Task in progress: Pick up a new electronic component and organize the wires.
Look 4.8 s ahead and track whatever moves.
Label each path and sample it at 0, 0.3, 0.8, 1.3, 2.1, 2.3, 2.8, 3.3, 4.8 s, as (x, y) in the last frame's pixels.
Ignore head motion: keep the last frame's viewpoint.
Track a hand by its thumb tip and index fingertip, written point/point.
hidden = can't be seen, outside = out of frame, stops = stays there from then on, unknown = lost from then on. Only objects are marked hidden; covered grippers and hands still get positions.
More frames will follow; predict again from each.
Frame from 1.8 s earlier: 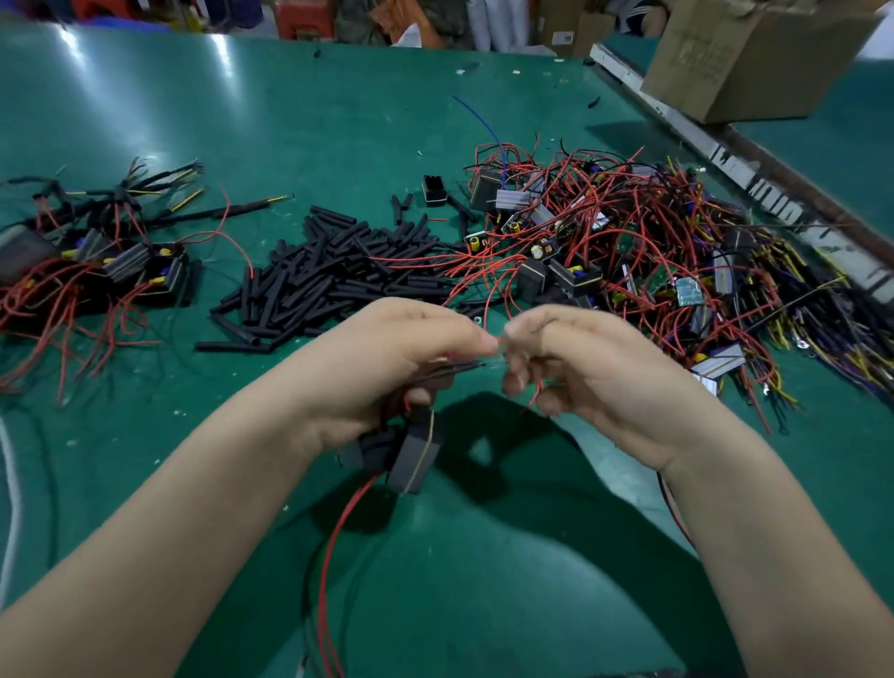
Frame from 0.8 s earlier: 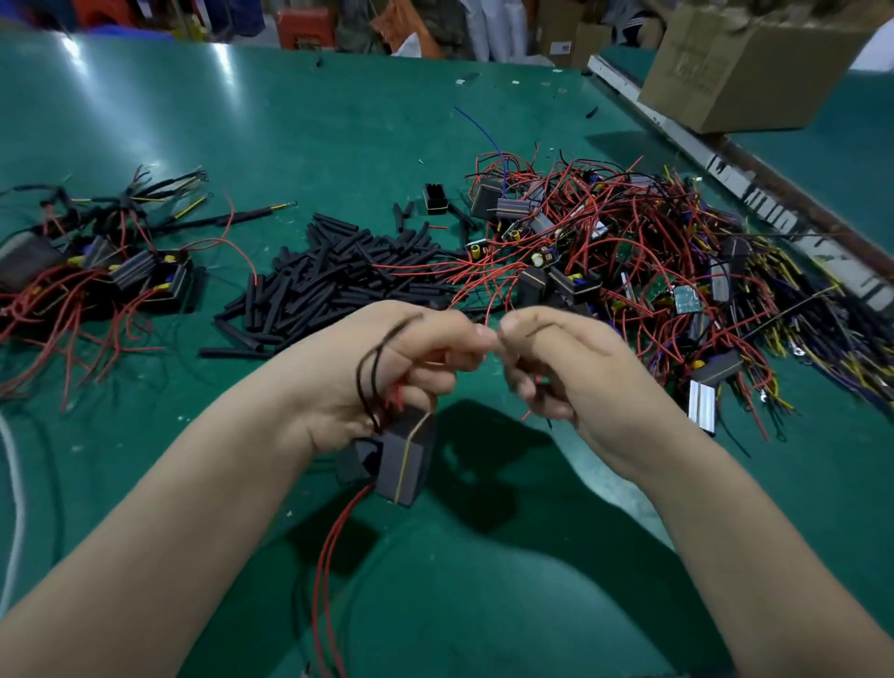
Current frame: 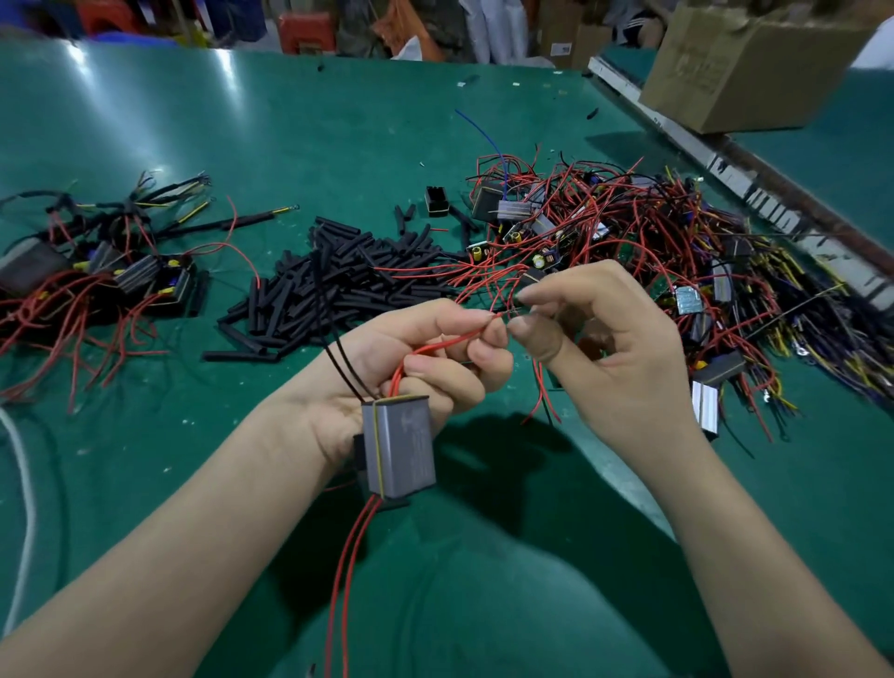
right hand: (518, 311)/(523, 293) (518, 312)/(516, 309) (506, 333)/(510, 348) (507, 319)/(495, 311) (533, 289)/(532, 287) (510, 318)/(501, 295) (507, 304)/(508, 329) (509, 305)/(511, 316) (504, 318)/(502, 299)

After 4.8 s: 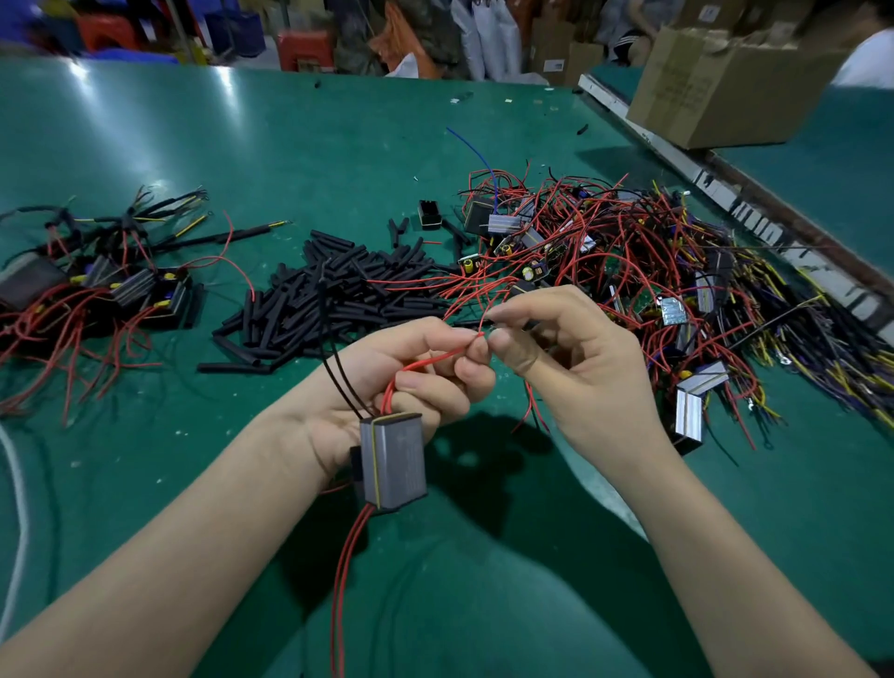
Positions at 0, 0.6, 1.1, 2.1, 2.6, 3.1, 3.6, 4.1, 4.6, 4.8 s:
pair of grey metal modules with red and black wires: (390, 460) (372, 469) (372, 450) (371, 450) (370, 439) (375, 439) (396, 439) (412, 429) (422, 433) (422, 433)
short black heat-shrink sleeve: hidden hidden hidden (487, 291) (483, 274) (468, 285) (475, 287) stops
right hand: (491, 329)/(488, 312) (477, 392)/(491, 395) (447, 289)/(439, 287) (491, 274)/(488, 241) (485, 256)/(505, 228) (464, 280)/(465, 239) (471, 272)/(488, 249) (478, 268)/(500, 249) (473, 272)/(495, 252) (471, 270)/(495, 250)

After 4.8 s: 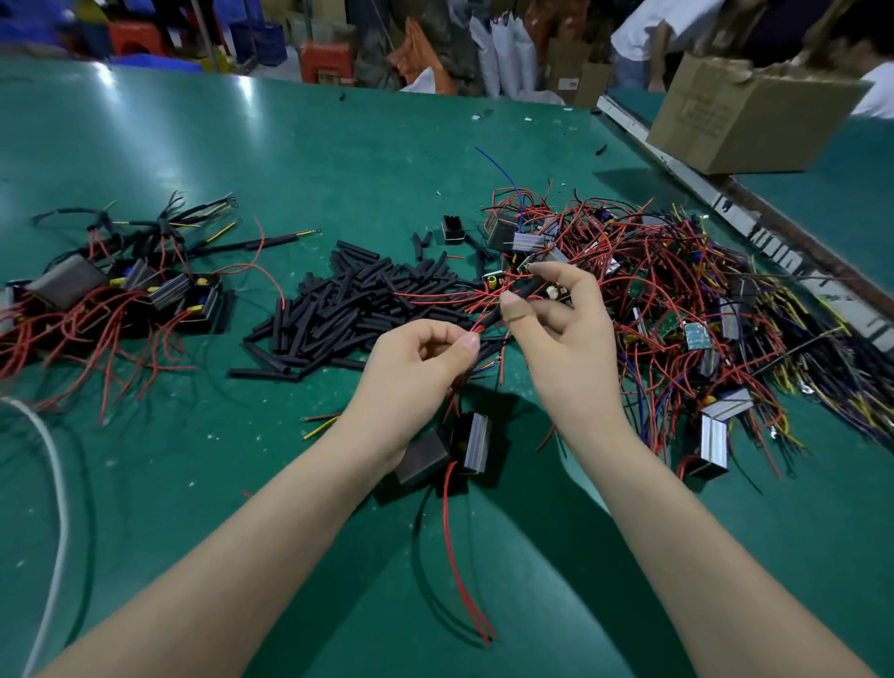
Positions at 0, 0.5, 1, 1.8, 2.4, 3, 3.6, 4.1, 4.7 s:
pair of grey metal modules with red and black wires: (448, 450) (459, 452) (475, 420) (465, 428) (465, 435) (457, 450) (437, 441) (432, 447) (432, 428)
short black heat-shrink sleeve: (507, 305) (505, 297) (503, 313) (505, 341) (490, 354) (475, 363) (450, 351) (451, 357) (436, 339)
short black heat-shrink sleeve: hidden hidden hidden hidden hidden hidden (486, 372) (484, 349) (540, 298)
left hand: (475, 335)/(478, 344) (480, 332)/(485, 346) (484, 353)/(473, 378) (494, 383)/(480, 376) (488, 376)/(464, 391) (520, 394)/(515, 406) (477, 370)/(478, 384) (480, 364)/(473, 390) (476, 347)/(480, 353)
right hand: (503, 291)/(528, 273) (484, 303)/(514, 265) (481, 328)/(507, 270) (488, 361)/(498, 342) (507, 298)/(492, 330) (509, 321)/(503, 308) (485, 352)/(468, 345) (502, 328)/(499, 323) (545, 281)/(564, 268)

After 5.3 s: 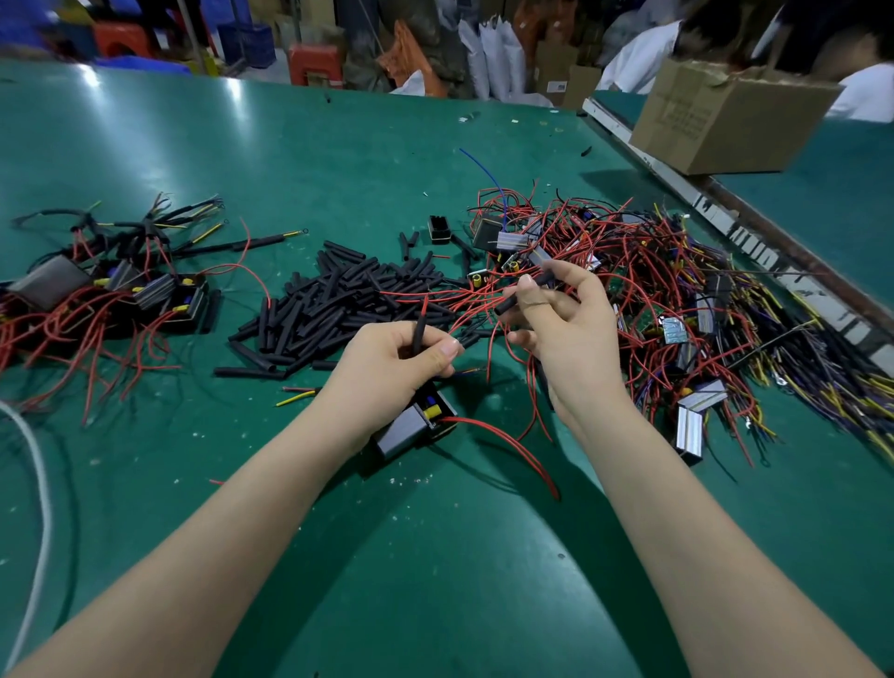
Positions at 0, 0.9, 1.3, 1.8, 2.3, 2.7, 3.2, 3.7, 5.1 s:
pair of grey metal modules with red and black wires: (415, 424) (428, 424) (442, 414) (441, 443) (434, 468) (430, 474) (427, 478) stops
short black heat-shrink sleeve: (418, 337) (408, 336) (431, 332) (453, 354) (439, 384) (436, 387) (437, 388) (436, 411) (429, 400)
short black heat-shrink sleeve: (527, 285) (477, 306) (468, 326) (480, 363) (463, 392) (459, 396) (451, 392) (464, 389) (461, 393)
black sheathed cable with yellow and purple leads: (307, 393) (307, 393) (307, 393) (307, 393) (414, 374) (447, 349) (456, 322) (540, 291) (558, 263)
left hand: (454, 339)/(458, 348) (457, 338)/(445, 333) (469, 363)/(450, 333) (474, 382)/(467, 382) (426, 381)/(427, 369) (430, 352)/(423, 352) (440, 323)/(445, 321) (473, 349)/(472, 338) (470, 327)/(473, 330)
right hand: (522, 279)/(541, 266) (461, 305)/(496, 273) (450, 347)/(470, 341) (493, 288)/(474, 322) (482, 309)/(461, 345) (482, 294)/(458, 313) (453, 312)/(453, 323) (594, 241)/(582, 257) (494, 276)/(489, 294)

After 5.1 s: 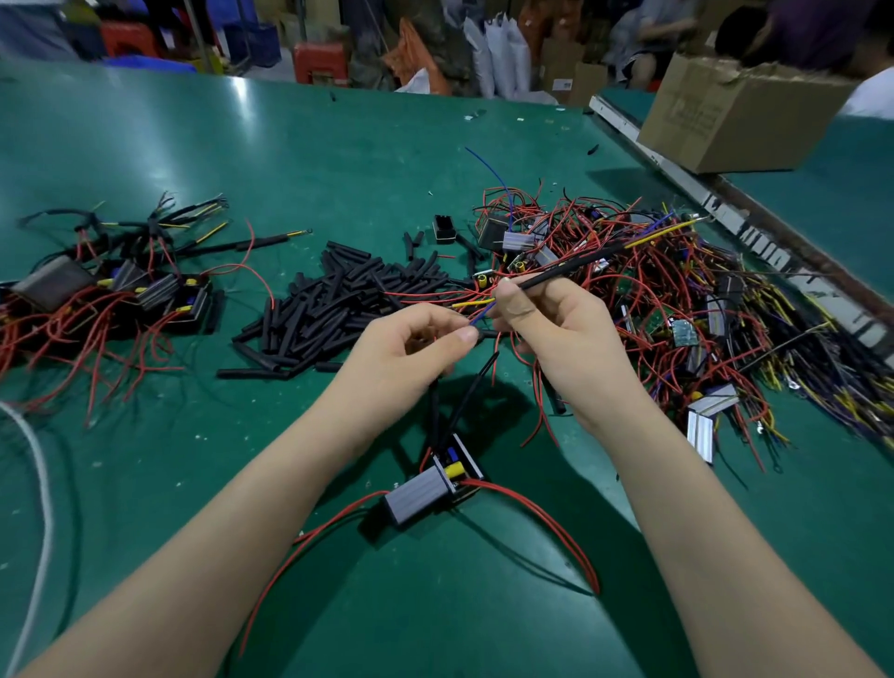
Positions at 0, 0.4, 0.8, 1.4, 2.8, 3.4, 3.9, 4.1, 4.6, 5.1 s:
pair of grey metal modules with red and black wires: (432, 486) (432, 486) (432, 486) (432, 486) (430, 468) (423, 480) (367, 473) (361, 477) (376, 482) (386, 471)
short black heat-shrink sleeve: (434, 408) (434, 408) (434, 408) (434, 408) (447, 397) (439, 397) (401, 407) (398, 407) (412, 401) (417, 403)
short black heat-shrink sleeve: (465, 398) (465, 398) (465, 398) (465, 398) (469, 394) (466, 394) (436, 404) (435, 407) (443, 406) (453, 397)
black sheathed cable with yellow and purple leads: (568, 266) (568, 268) (555, 269) (604, 263) (581, 290) (563, 300) (556, 289) (557, 288) (578, 292) (552, 278)
left hand: (475, 329)/(479, 333) (463, 328)/(471, 334) (444, 297)/(450, 303) (452, 343)/(446, 372) (466, 346)/(467, 339) (458, 333)/(463, 353) (470, 382)/(439, 390) (474, 385)/(438, 392) (487, 362)/(465, 362) (477, 365)/(458, 393)
right hand: (500, 278)/(495, 296) (492, 288)/(494, 290) (471, 326)/(472, 306) (505, 295)/(545, 272) (493, 313)/(514, 304) (474, 329)/(498, 289) (472, 343)/(483, 321) (472, 344)/(487, 317) (479, 324)/(511, 302) (472, 333)/(495, 312)

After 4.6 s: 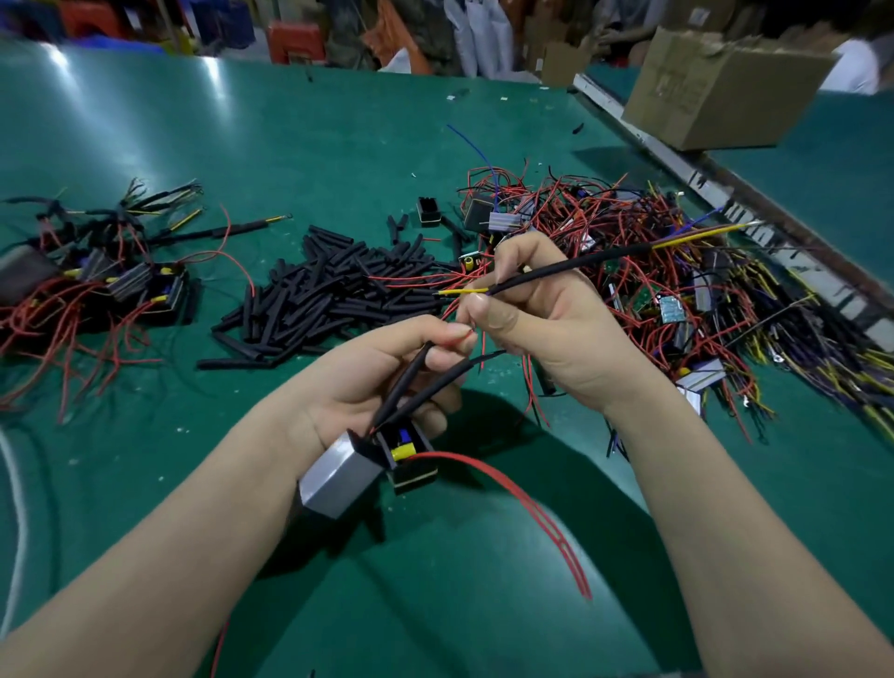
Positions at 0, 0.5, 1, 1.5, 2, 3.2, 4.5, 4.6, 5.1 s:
pair of grey metal modules with red and black wires: (367, 467) (378, 456) (378, 454) (399, 450) (389, 430) stops
short black heat-shrink sleeve: (434, 387) (444, 379) (446, 384) (443, 380) (440, 376) (444, 370) (438, 364) (436, 364) (443, 364)
black sheathed cable with yellow and purple leads: (570, 264) (543, 252) (534, 250) (555, 280) (562, 265) (545, 284) (545, 287) (542, 288) (555, 286)
left hand: (477, 341)/(455, 343) (468, 346)/(449, 375) (467, 347)/(451, 364) (461, 332)/(462, 335) (442, 302)/(446, 310) (442, 306)/(453, 314) (440, 305)/(454, 327) (438, 306)/(454, 328) (440, 305)/(463, 323)
right hand: (469, 303)/(501, 280) (461, 314)/(485, 292) (460, 302)/(469, 299) (468, 320)/(491, 314) (466, 296)/(467, 288) (458, 313)/(458, 330) (454, 308)/(451, 316) (451, 310)/(451, 317) (461, 311)/(453, 314)

